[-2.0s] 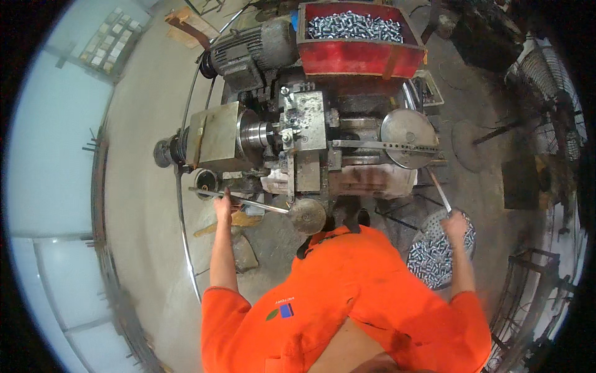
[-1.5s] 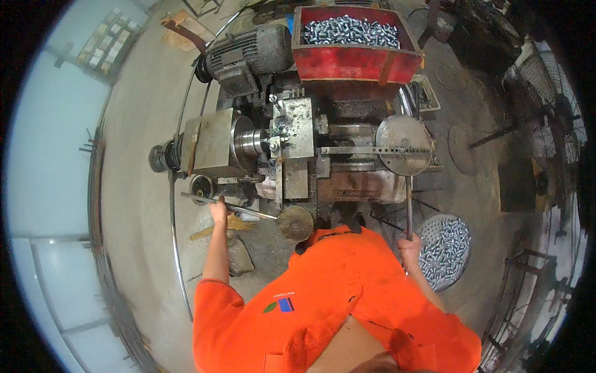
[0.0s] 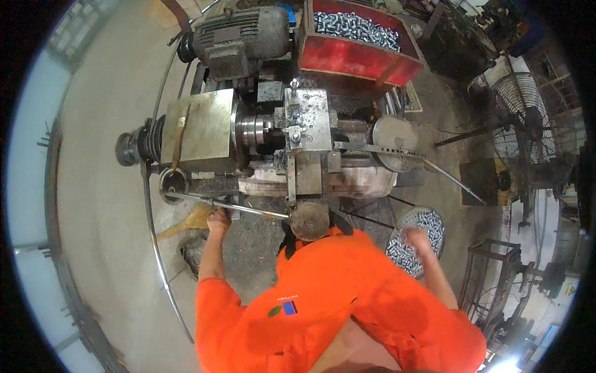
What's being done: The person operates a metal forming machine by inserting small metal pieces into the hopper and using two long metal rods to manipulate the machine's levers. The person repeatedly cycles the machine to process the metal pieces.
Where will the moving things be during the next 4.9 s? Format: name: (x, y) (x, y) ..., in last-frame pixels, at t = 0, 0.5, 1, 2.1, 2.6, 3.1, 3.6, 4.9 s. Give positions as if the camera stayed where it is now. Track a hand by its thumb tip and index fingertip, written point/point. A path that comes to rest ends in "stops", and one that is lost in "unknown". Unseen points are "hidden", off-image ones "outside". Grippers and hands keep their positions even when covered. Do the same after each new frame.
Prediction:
long curved steel lever: (156, 256) (156, 256) (160, 264) (176, 254) (206, 249) stops
small shiny metal piece: (270, 125) (270, 125) (253, 131) (335, 63) hidden hidden hidden hidden
small shiny metal piece: hidden hidden hidden hidden hidden (417, 221) (404, 227) (296, 196)
left hand: (232, 212)/(225, 213) (153, 235)/(148, 231) (164, 289)/(171, 297) (193, 281)/(195, 286) (252, 196)/(248, 194) (245, 197)/(240, 194) (255, 197)/(251, 196) (261, 210)/(262, 211)
right hand: (403, 234)/(402, 230) (284, 137)/(277, 127) (265, 145)/(263, 138) (337, 74)/(335, 66) (372, 216)/(371, 208) (406, 232)/(409, 227) (402, 227)/(404, 226) (309, 198)/(299, 191)

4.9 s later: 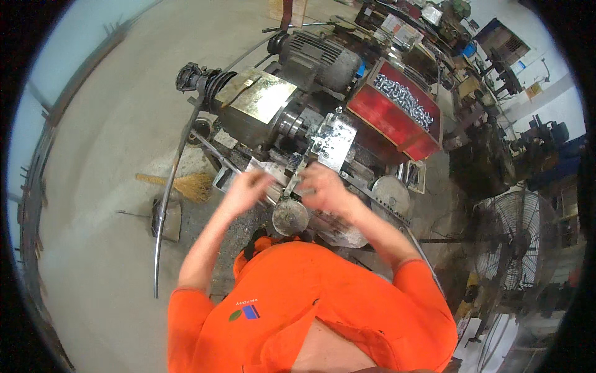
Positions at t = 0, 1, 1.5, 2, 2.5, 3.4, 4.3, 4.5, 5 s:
steel feed lever on perforated-link disc: (421, 254) (421, 254) (421, 254) (421, 254) (413, 264) (378, 266) (431, 258) stops
straight steel lever with round hub: (231, 166) (231, 166) (231, 166) (232, 170) (241, 165) (239, 166) (227, 175) (225, 178) (236, 168)
long curved steel lever: (166, 196) (138, 169) (146, 162) stops
small shiny metal piece: (300, 183) (308, 131) stops
left hand: (266, 178)/(264, 183) (120, 197)/(118, 192) (164, 172)/(165, 167) (213, 179)/(213, 175) (209, 149)/(206, 158) (212, 146)/(210, 156) (225, 185)/(218, 181) (230, 190)/(225, 187) (198, 160)/(197, 157)
right hand: (307, 195)/(302, 185) (310, 144)/(311, 142) (317, 162)/(313, 148) (390, 241)/(395, 231) (410, 266)/(413, 266) (366, 282)/(371, 283) (361, 302)/(363, 302) (362, 295)/(364, 293) (330, 156)/(328, 141)

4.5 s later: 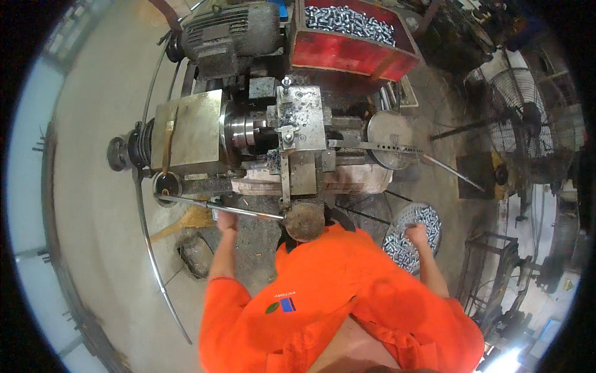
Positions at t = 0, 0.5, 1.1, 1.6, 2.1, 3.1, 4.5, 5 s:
long curved steel lever: (152, 256) (152, 256) (181, 262) (175, 246) (175, 246) (175, 246) (170, 245) (140, 250)
small shiny metal piece: hidden hidden hidden hidden (408, 241) (346, 193) (258, 122) (271, 119)
left hand: (231, 209)/(225, 208) (185, 215)/(182, 212) (188, 273)/(191, 279) (190, 213)/(190, 208) (240, 196)/(239, 194) (338, 189)/(344, 198) (191, 286)/(186, 287) (144, 282)/(138, 276)
right hand: (406, 231)/(407, 227) (306, 141)/(294, 124) (265, 139)/(267, 130) (370, 117)/(364, 95) (406, 243)/(406, 245) (358, 210)/(351, 203) (264, 133)/(263, 131) (274, 131)/(271, 127)

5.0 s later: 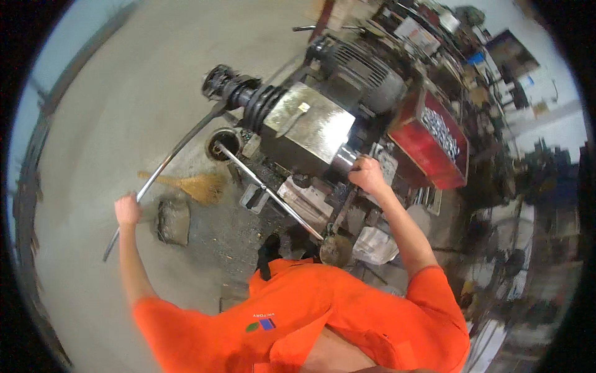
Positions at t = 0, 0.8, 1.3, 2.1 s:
steel feed lever on perforated-link disc: hidden (442, 274) (412, 279) (394, 280)
straight steel lever with round hub: (270, 192) (264, 196) (283, 201) (292, 204)
long curved steel lever: (156, 173) (160, 185) stops
metal tool carriage block: (384, 165) (384, 165) (383, 178) (385, 180)
small shiny metal piece: (359, 164) (347, 159) (347, 159) hidden
left hand: (134, 203)/(133, 193) (230, 197)/(226, 192) (245, 166)/(241, 171) (243, 183)/(239, 186)
right hand: (354, 173)/(354, 168) (423, 259)/(430, 250) (410, 286)/(412, 286) (389, 293)/(393, 292)

